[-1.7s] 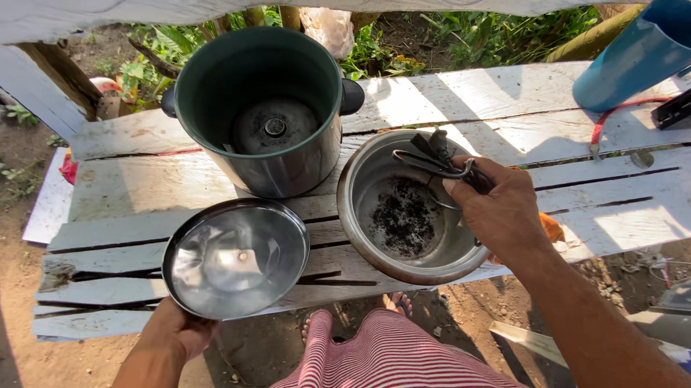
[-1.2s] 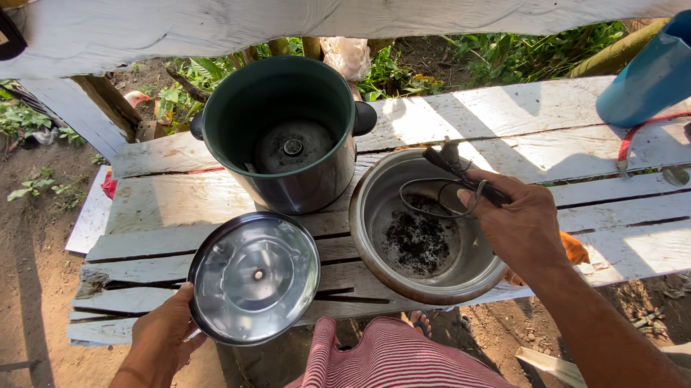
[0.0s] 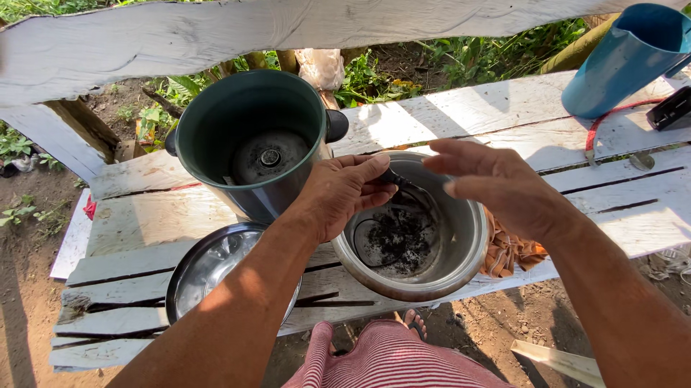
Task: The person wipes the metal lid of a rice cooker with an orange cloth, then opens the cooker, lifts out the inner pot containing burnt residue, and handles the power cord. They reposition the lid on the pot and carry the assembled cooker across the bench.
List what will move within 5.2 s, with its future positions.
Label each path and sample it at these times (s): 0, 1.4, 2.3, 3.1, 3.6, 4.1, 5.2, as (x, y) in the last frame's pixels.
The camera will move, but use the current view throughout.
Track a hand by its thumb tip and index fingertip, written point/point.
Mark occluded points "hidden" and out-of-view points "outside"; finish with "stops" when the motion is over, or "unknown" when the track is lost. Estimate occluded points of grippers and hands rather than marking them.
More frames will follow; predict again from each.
black power cord: (397, 199) (416, 148) (416, 144) (440, 186) (412, 142) (433, 195) (407, 231)
left hand: (385, 157)/(388, 165) (408, 178)/(396, 156) (403, 150)/(386, 164) (378, 92)/(382, 103) (287, 49)/(300, 68) (422, 163)/(399, 146) (399, 164)/(395, 163)
right hand: (451, 193)/(435, 147) (471, 122)/(453, 124) (450, 133)/(444, 133) (426, 166)/(437, 173) (487, 156)/(478, 158) (488, 96)/(475, 105) (469, 115)/(454, 120)

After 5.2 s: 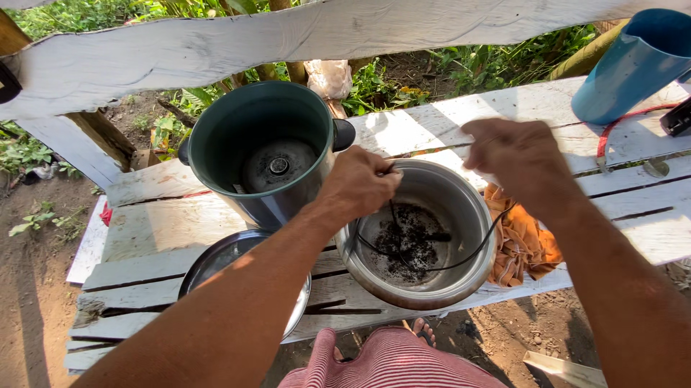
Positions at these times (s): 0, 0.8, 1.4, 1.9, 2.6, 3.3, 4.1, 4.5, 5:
black power cord: (410, 242) (416, 205) (414, 231) (404, 203) (392, 222) (392, 176) (381, 192) (414, 161) (376, 140)
left hand: (401, 176)/(398, 175) (367, 88)/(387, 101) (412, 171)/(416, 180) (369, 122)/(367, 149) (410, 175)/(411, 194) (350, 85)/(365, 101) (407, 160)/(408, 184) (380, 105)/(396, 126) (380, 98)/(382, 104)
right hand: (469, 129)/(455, 133) (424, 189)/(423, 201) (408, 217)/(421, 226) (432, 176)/(430, 194) (398, 229)/(403, 225) (426, 187)/(419, 180) (410, 194)/(398, 189) (432, 144)/(415, 155) (396, 202)/(387, 201)

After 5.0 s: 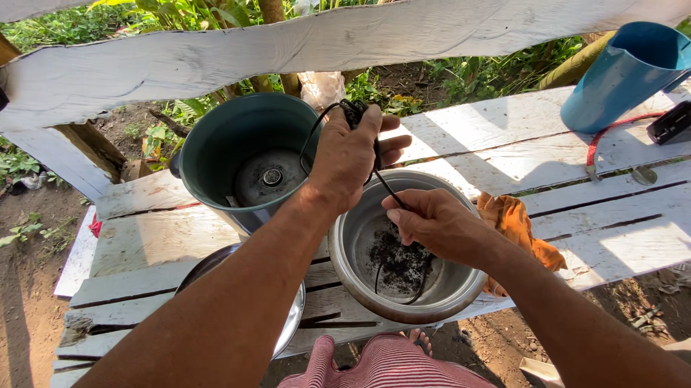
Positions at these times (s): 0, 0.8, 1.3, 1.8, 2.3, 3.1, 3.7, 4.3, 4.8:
metal lid with black knob: (216, 267) (216, 267) (216, 267) (216, 267) (216, 267) (216, 267) (216, 267) (239, 305) (227, 303)
black power cord: (369, 151) (386, 129) (358, 162) (410, 235) (395, 217) (393, 252) stops
left hand: (373, 108)/(375, 114) (347, 82)/(360, 103) (370, 142)/(369, 146) (405, 173)/(399, 210) (384, 179)/(390, 201) (308, 238)/(293, 231) (308, 322)/(293, 296) (290, 327)/(290, 304) (271, 314)/(276, 303)
right hand: (390, 212)/(381, 210) (422, 189)/(409, 210) (400, 237)/(396, 237) (418, 170)/(385, 180) (401, 192)/(392, 201) (457, 216)/(462, 208) (431, 225)/(433, 216) (430, 226)/(430, 222) (428, 223)/(427, 220)

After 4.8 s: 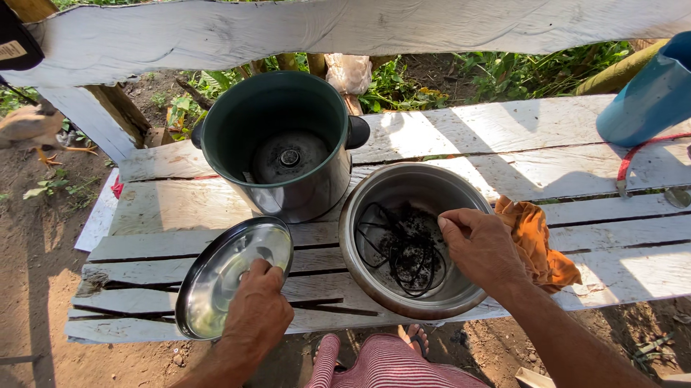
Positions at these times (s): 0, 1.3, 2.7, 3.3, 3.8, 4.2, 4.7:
metal lid with black knob: (233, 277) (231, 240) (407, 234) (423, 241) (423, 236) (418, 238) (463, 229)
left hand: (275, 294)/(280, 284) (200, 188)/(221, 196) (349, 184)/(364, 190) (379, 196)/(398, 199) (334, 224)/(334, 244) (345, 229)/(329, 236) (375, 238)/(347, 234)
right hand: (443, 222)/(442, 220) (444, 214)/(441, 218) (435, 207)/(451, 187) (420, 219)/(443, 192) (411, 226)/(433, 198) (407, 228)/(428, 200) (412, 224)/(433, 201)

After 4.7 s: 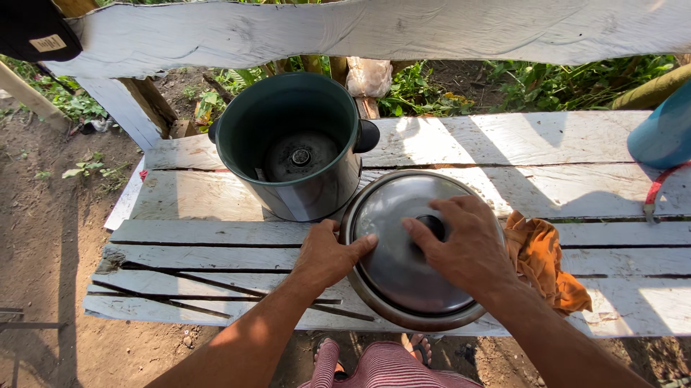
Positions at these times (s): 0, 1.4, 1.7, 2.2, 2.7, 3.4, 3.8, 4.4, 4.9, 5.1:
metal lid with black knob: (425, 244) (418, 234) (419, 213) (405, 173) (411, 172) (421, 196) (430, 207) (460, 198) (473, 182) (473, 180)
metal inner pot with burnt residue: (423, 254) (411, 245) (410, 225) (393, 187) (395, 190) (385, 197) (397, 196) (446, 208) (469, 193) (468, 190)
left hand: (374, 241)/(348, 234) (347, 211)/(334, 219) (333, 182)/(321, 195) (304, 133)/(297, 155) (303, 131)/(298, 153) (350, 137)/(340, 118) (370, 164)/(370, 123) (371, 162)/(353, 157) (378, 172)/(368, 181) (381, 175)/(374, 168)
right hand: (411, 230)/(436, 208) (491, 218)/(513, 223) (505, 197)/(519, 220) (498, 146)/(505, 170) (518, 158)/(528, 184) (503, 219)/(483, 232) (488, 242)/(479, 236) (559, 195)/(557, 208) (560, 147)/(606, 156) (556, 148)/(606, 150)

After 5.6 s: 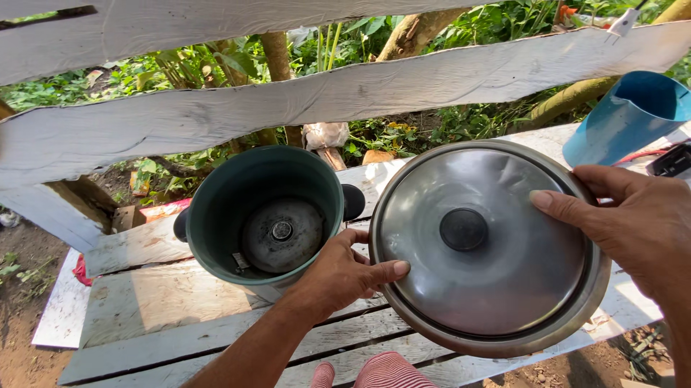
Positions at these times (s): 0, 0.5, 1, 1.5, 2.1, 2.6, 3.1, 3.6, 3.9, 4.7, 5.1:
metal lid with black knob: (484, 241) (467, 247) (455, 254) (454, 270) (493, 271) (543, 247) (616, 193) (618, 187) (608, 193) stops
metal inner pot with burnt residue: (488, 251) (476, 264) (462, 288) (457, 287) (492, 288) (538, 266) (602, 225) (610, 208) stops
green rice cooker body: (267, 221) (267, 221) (267, 221) (267, 221) (267, 221) (264, 215) (381, 226) (434, 259) (414, 256) (425, 266) (433, 261)
left hand: (404, 266)/(371, 243) (389, 256)/(378, 262) (383, 257)/(342, 255) (378, 275)/(360, 278) (274, 260)/(275, 294) (272, 265)/(286, 264) (366, 297)/(377, 302) (410, 322)/(423, 332) (400, 325)/(415, 331) (385, 307)/(348, 325) (385, 272)/(342, 232)
right hand: (544, 199)/(584, 179) (518, 198)/(549, 203) (503, 215)/(527, 239) (507, 224)/(503, 243) (559, 253)/(542, 260) (627, 253)/(604, 252) (690, 230)/(659, 227) outside/(674, 195) outside/(666, 193) outside/(677, 195) outside/(679, 200)

